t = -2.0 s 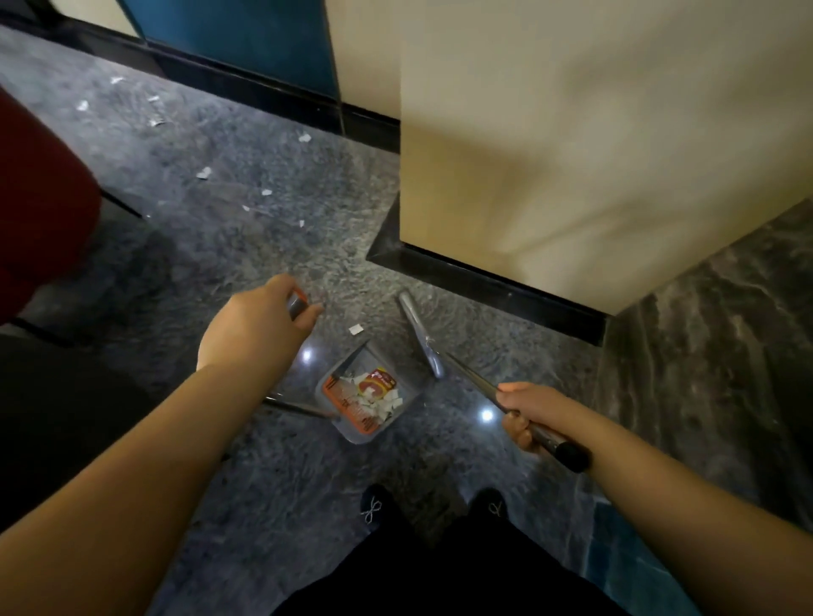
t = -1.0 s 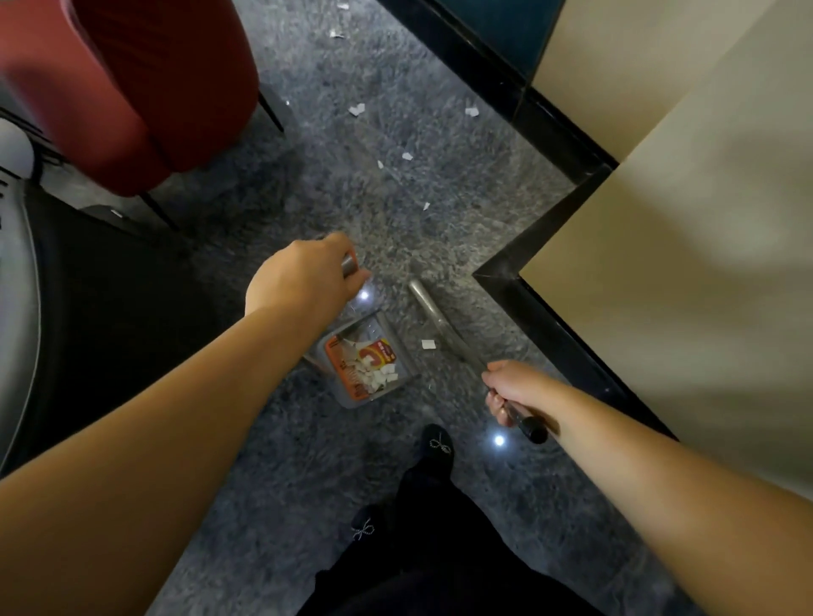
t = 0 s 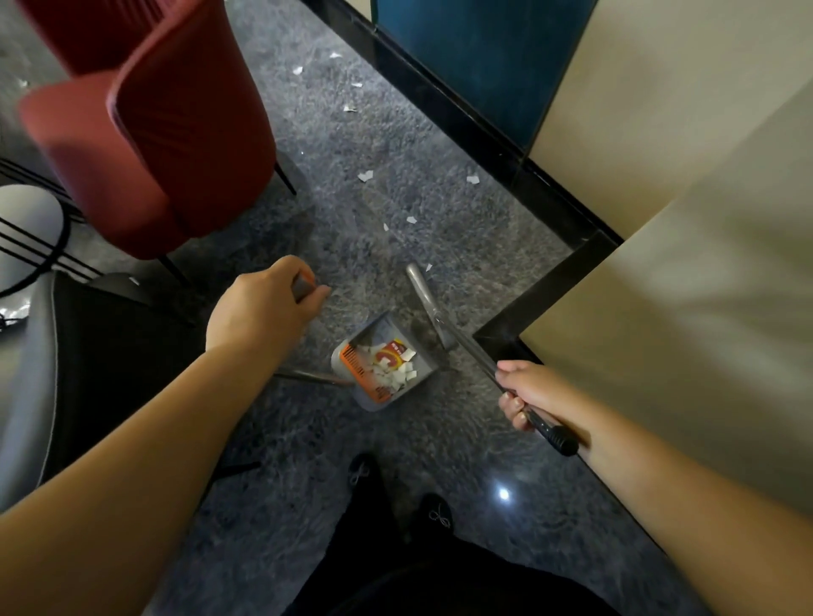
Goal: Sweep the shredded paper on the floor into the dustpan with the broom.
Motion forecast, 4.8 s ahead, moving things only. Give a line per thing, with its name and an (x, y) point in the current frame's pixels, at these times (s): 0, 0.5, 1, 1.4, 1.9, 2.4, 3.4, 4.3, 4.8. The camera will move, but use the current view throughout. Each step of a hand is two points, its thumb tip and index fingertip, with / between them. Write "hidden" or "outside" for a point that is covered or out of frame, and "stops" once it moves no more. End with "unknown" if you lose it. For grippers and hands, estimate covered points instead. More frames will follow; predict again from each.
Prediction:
broom with metal handle: (470, 347) (458, 256) (462, 183) (453, 159) (417, 171) (426, 174) (354, 167) (440, 87) (509, 49)
gray dustpan with orange comb: (382, 362) (352, 228) (363, 141) (359, 108) (346, 107) (328, 107) (290, 111) (362, 29) outside
left hand: (325, 282)/(307, 285) (318, 156)/(305, 159) (333, 83)/(320, 84) (334, 54)/(322, 55) (324, 53)/(311, 56) (310, 46)/(298, 48) (294, 53)/(282, 58) outside outside
right hand: (499, 374)/(495, 362) (479, 279)/(475, 277) (478, 190)/(477, 193) (462, 159)/(459, 164) (431, 174)/(431, 178) (441, 181)/(446, 185) (373, 169)/(373, 174) (450, 94)/(453, 103) (524, 50)/(523, 64)

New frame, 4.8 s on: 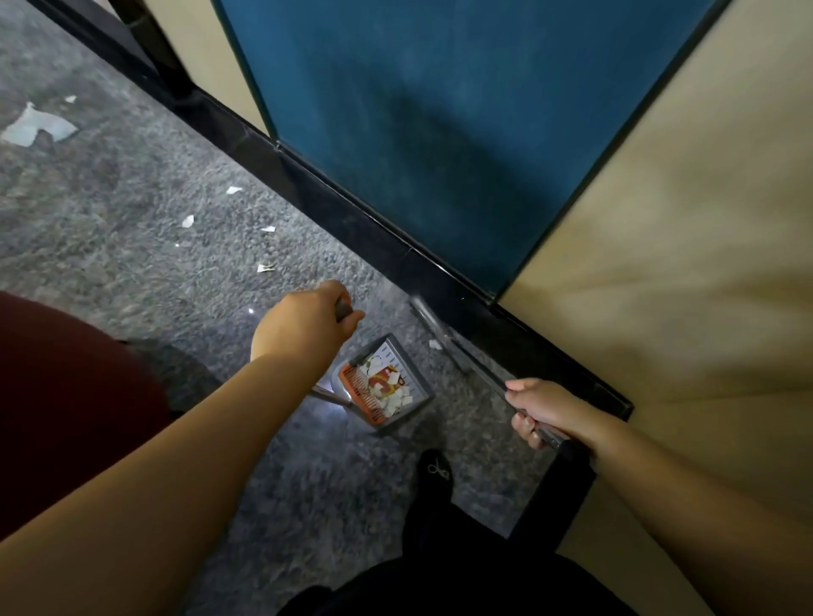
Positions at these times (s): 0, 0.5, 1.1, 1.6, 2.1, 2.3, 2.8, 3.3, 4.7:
broom with metal handle: (480, 367) (487, 329) (439, 355) (345, 352) (272, 362) (261, 360) (220, 406) (212, 371) (218, 129)
gray dustpan with orange comb: (382, 382) (406, 323) (366, 350) (207, 416) (99, 458) (98, 447) (82, 445) (63, 443) (108, 152)
left hand: (358, 307)/(338, 305) (393, 248)/(373, 250) (336, 284)/(318, 283) (156, 334)/(139, 338) (46, 396)/(28, 403) (34, 383)/(17, 391) (21, 379)/(3, 388) outside (45, 100)/(30, 110)
right hand: (507, 392)/(504, 383) (509, 348)/(504, 344) (468, 371)/(460, 366) (369, 368)/(369, 358) (297, 372)/(296, 371) (285, 371)/(282, 376) (255, 405)/(248, 413) (239, 372)/(244, 371) (233, 123)/(240, 131)

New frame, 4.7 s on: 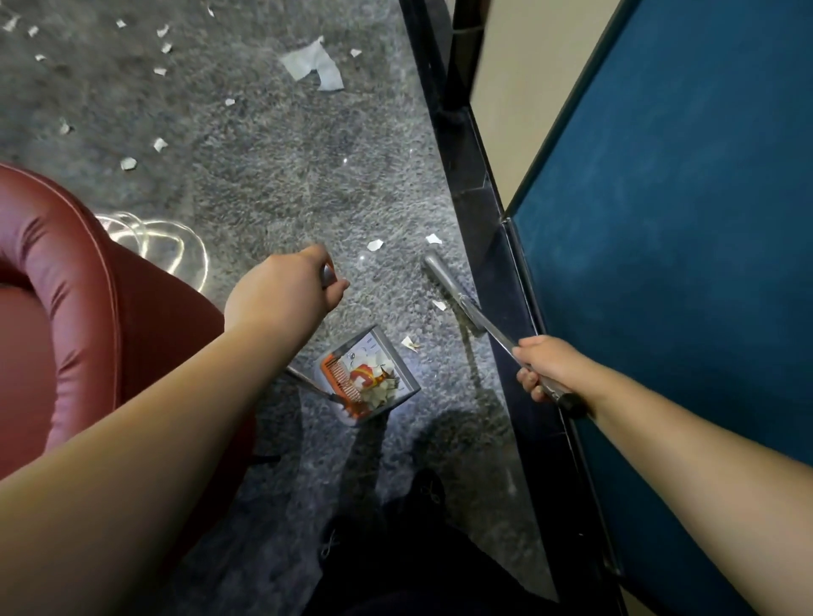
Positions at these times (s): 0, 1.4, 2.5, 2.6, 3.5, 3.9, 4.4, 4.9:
broom with metal handle: (493, 331) (410, 334) (448, 138) (446, 136) (351, 145) (351, 99) (311, 55) outside
gray dustpan with orange comb: (367, 375) (282, 349) (305, 123) (307, 114) (280, 96) (255, 72) (188, 14) outside
left hand: (345, 276)/(323, 272) (259, 241)/(240, 240) (280, 40)/(264, 37) (281, 34)/(266, 30) (261, 24)/(244, 25) outside outside outside
right hand: (517, 352)/(513, 343) (435, 365)/(429, 361) (467, 156)/(460, 152) (467, 155)/(459, 151) (374, 157)/(366, 157) (376, 111)/(370, 111) (333, 61)/(333, 70) outside

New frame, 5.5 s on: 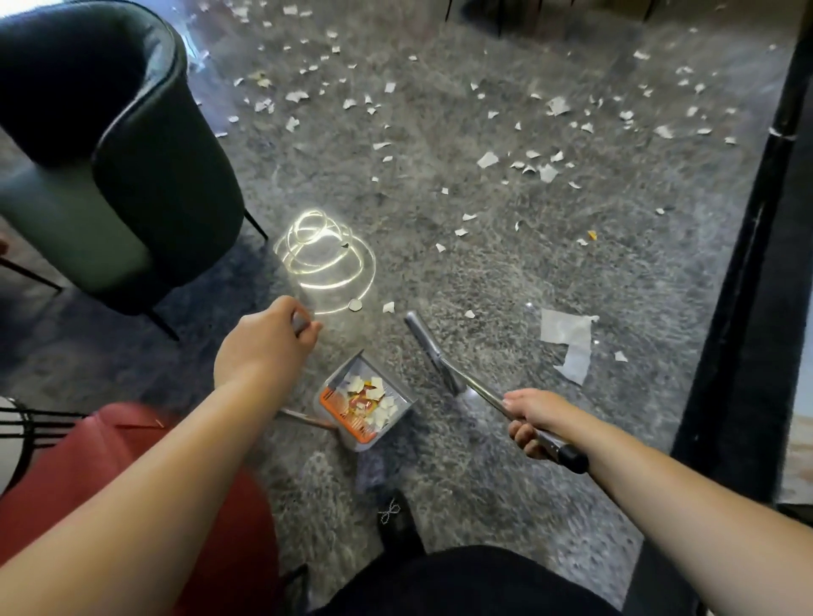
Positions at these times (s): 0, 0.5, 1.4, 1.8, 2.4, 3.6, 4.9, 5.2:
broom with metal handle: (475, 385) (429, 276) (377, 219) (367, 236) (365, 234) (359, 255) (359, 144) (350, 135)
gray dustpan with orange comb: (365, 401) (330, 289) (316, 217) (311, 225) (293, 238) (292, 233) (295, 124) (294, 110)
small white paper scrap: (389, 307) (389, 307) (389, 307) (389, 307) (389, 307) (368, 335) hidden hidden
left hand: (315, 317)/(302, 324) (276, 231)/(263, 237) (283, 180)/(273, 186) (276, 184)/(266, 190) (268, 197)/(256, 203) (272, 185)/(261, 190) (265, 85)/(256, 92) (266, 70)/(258, 76)
right hand: (506, 405)/(499, 402) (453, 284)/(443, 283) (396, 217)/(390, 226) (393, 229)/(383, 236) (388, 235)/(384, 242) (377, 256)/(373, 259) (375, 143)/(371, 149) (362, 134)/(357, 140)

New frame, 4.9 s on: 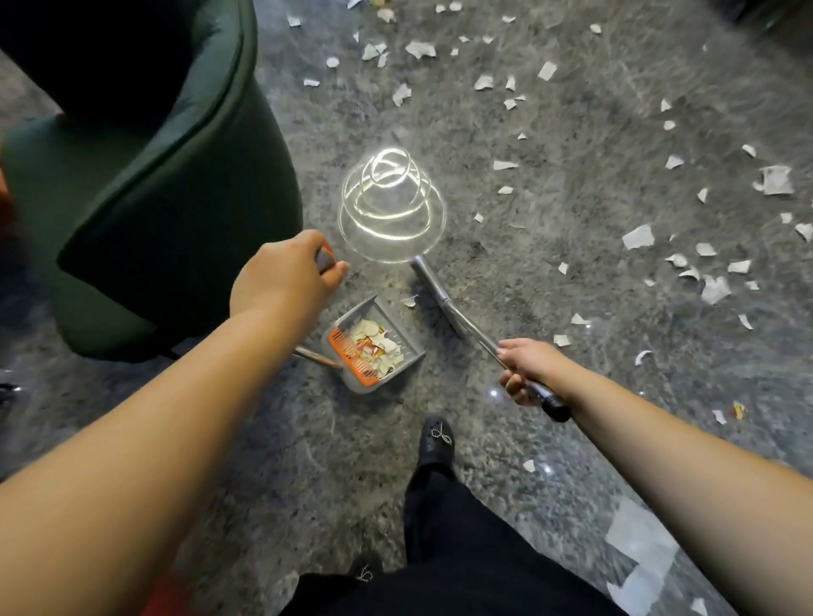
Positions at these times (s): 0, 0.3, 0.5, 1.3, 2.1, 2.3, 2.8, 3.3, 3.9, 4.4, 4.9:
broom with metal handle: (475, 331) (467, 286) (454, 292) (465, 395) (636, 605) outside (656, 612) outside outside outside outside
gray dustpan with orange comb: (372, 345) (382, 297) (377, 286) (376, 341) (571, 508) (603, 526) (661, 547) (744, 583) outside outside outside
left hand: (343, 255)/(323, 260) (359, 198)/(340, 204) (363, 188)/(345, 195) (385, 267)/(376, 250) (628, 441)/(618, 412) (686, 481)/(667, 454) (750, 486)/(726, 456) outside outside outside outside
right hand: (501, 352)/(491, 343) (485, 300)/(475, 297) (474, 304)/(466, 305) (482, 436)/(480, 417) outside outside outside outside outside outside outside

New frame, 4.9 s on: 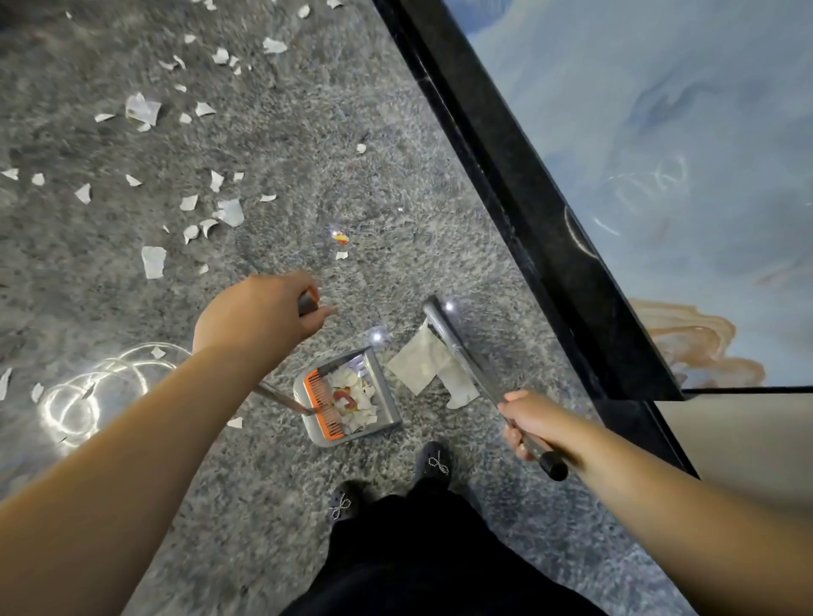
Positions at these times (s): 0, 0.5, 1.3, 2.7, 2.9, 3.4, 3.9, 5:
broom with metal handle: (483, 378) (398, 430) (405, 438) (381, 459) (376, 446) (267, 447) outside outside
gray dustpan with orange comb: (347, 398) (317, 423) (295, 456) (267, 471) (251, 468) (114, 544) outside outside
large torn white tissue: (429, 362) (369, 406) (370, 392) (356, 391) (348, 382) (270, 391) (139, 465) outside
left hand: (330, 303)/(306, 303) (292, 333)/(271, 335) (275, 379)/(257, 375) (237, 390)/(222, 382) (193, 399)/(176, 392) outside outside outside
right hand: (502, 410)/(494, 407) (420, 454)/(411, 451) (431, 467)/(430, 449) (402, 483)/(400, 465) (398, 471)/(395, 454) (298, 447)/(288, 443) (31, 538)/(23, 553) outside

